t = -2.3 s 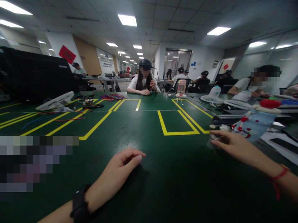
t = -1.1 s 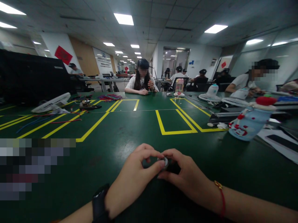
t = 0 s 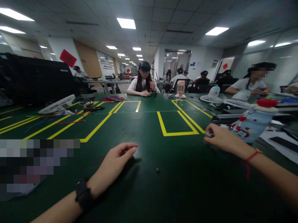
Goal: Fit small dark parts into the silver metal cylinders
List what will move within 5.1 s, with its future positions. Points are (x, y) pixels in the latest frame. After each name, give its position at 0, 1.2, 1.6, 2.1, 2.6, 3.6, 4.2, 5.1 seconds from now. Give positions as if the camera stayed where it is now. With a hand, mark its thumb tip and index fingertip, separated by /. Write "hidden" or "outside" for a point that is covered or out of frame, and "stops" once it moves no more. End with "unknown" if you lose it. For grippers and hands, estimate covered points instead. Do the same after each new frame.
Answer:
silver metal cylinder: (209, 136) (209, 139) (207, 139) (163, 160) (168, 161) (211, 139) (211, 139) (163, 160)
small dark ring-shaped part: (157, 170) (211, 131) (194, 140) (164, 157) (159, 167) hidden hidden (164, 155)
left hand: (137, 147)/(138, 146) (137, 149)/(139, 148) (137, 149)/(139, 149) (153, 157)/(159, 152) (159, 168)/(162, 166) (140, 145)/(142, 145) (140, 145)/(142, 146) (157, 154)/(161, 151)
right hand: (204, 135)/(207, 131) (210, 129)/(212, 133) (204, 135)/(202, 129) (163, 172)/(161, 145) (167, 171)/(164, 156) (179, 151)/(177, 151) (213, 130)/(214, 132) (165, 171)/(164, 142)

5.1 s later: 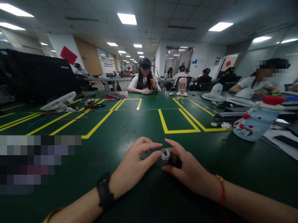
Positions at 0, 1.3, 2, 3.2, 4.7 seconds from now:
silver metal cylinder: (165, 157) hidden (213, 135) (165, 155) (168, 158)
small dark ring-shaped part: (165, 152) (158, 165) hidden (165, 152) (158, 163)
left hand: (159, 150)/(163, 148) (145, 146)/(147, 145) (145, 146)/(147, 146) (157, 150)/(162, 147) (157, 164)/(159, 164)
right hand: (166, 168)/(165, 139) (193, 139)/(193, 125) (214, 126)/(217, 129) (166, 165)/(166, 137) (168, 169)/(163, 150)

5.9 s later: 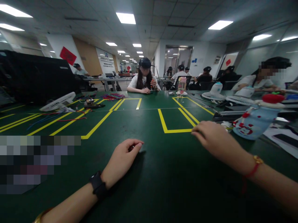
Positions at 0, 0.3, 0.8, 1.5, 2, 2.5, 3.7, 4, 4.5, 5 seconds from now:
silver metal cylinder: (211, 138) (219, 135) (219, 135) (194, 135) (166, 157) (168, 157) (216, 135) stops
small dark ring-shaped part: hidden hidden hidden hidden (166, 150) (160, 164) (210, 133) (220, 127) (218, 126) hidden
left hand: (142, 143)/(144, 143) (142, 143)/(144, 144) (142, 143)/(145, 144) (143, 143)/(145, 145) (163, 151)/(169, 151) (157, 165)/(161, 164) (144, 145)/(146, 146) stops
right hand: (195, 135)/(195, 136) (220, 125)/(220, 127) (223, 125)/(225, 127) (197, 135)/(190, 125) (166, 169)/(166, 138) (169, 168)/(164, 150) (212, 125)/(215, 127) (220, 125)/(224, 129) (218, 124)/(222, 126) (218, 130)/(216, 122)

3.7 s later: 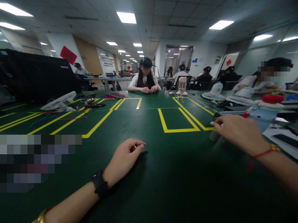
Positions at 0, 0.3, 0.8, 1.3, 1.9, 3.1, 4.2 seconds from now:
silver metal cylinder: (215, 135) (215, 135) (215, 135) (215, 135) (165, 156) (168, 157) (216, 135)
small dark ring-shaped part: (210, 133) (219, 127) (217, 126) hidden hidden (159, 164) hidden
left hand: (143, 144)/(146, 145) (143, 145)/(146, 146) (144, 144)/(146, 146) (144, 145)/(146, 146) (150, 147)/(153, 147) (157, 164)/(161, 160) (146, 144)/(149, 146)
right hand: (211, 125)/(214, 127) (219, 125)/(223, 129) (217, 125)/(221, 126) (217, 130)/(215, 122) (167, 164)/(160, 146) (169, 168)/(162, 149) (184, 144)/(182, 144)

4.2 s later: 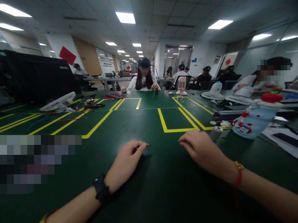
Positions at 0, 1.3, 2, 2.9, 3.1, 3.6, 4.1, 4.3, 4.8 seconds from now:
silver metal cylinder: (216, 134) (215, 133) (166, 155) (168, 157) (188, 141) (214, 134) stops
left hand: (146, 143)/(149, 145) (147, 143)/(150, 146) (164, 151)/(168, 148) (157, 164)/(160, 162) (152, 150)/(155, 148) (148, 142)/(149, 145) stops
right hand: (184, 143)/(182, 143) (214, 130)/(215, 123) (164, 168)/(161, 147) (168, 168)/(165, 154) (187, 146)/(186, 138) (181, 149)/(177, 134) (212, 126)/(212, 130) (216, 125)/(216, 128) (210, 130)/(210, 124)

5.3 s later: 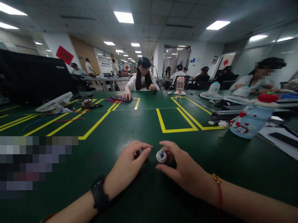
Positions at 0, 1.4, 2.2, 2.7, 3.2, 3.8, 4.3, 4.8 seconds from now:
silver metal cylinder: (162, 157) (228, 141) (228, 141) (228, 141) (228, 141) (228, 141) (228, 141) (225, 141)
small dark ring-shaped part: (162, 155) (155, 165) hidden hidden (228, 128) (231, 130) (231, 129) (201, 139)
left hand: (151, 149)/(155, 149) (148, 146)/(151, 147) (148, 146)/(151, 146) (143, 145)/(147, 144) (145, 145)/(148, 145) (145, 145)/(148, 146) (141, 144)/(145, 145) (140, 144)/(144, 145)
right hand: (160, 169)/(158, 146) (189, 147)/(186, 133) (161, 162)/(155, 160) (176, 143)/(171, 142) (232, 133)/(229, 127) (237, 135)/(231, 127) (236, 133)/(234, 126) (232, 138)/(231, 130)

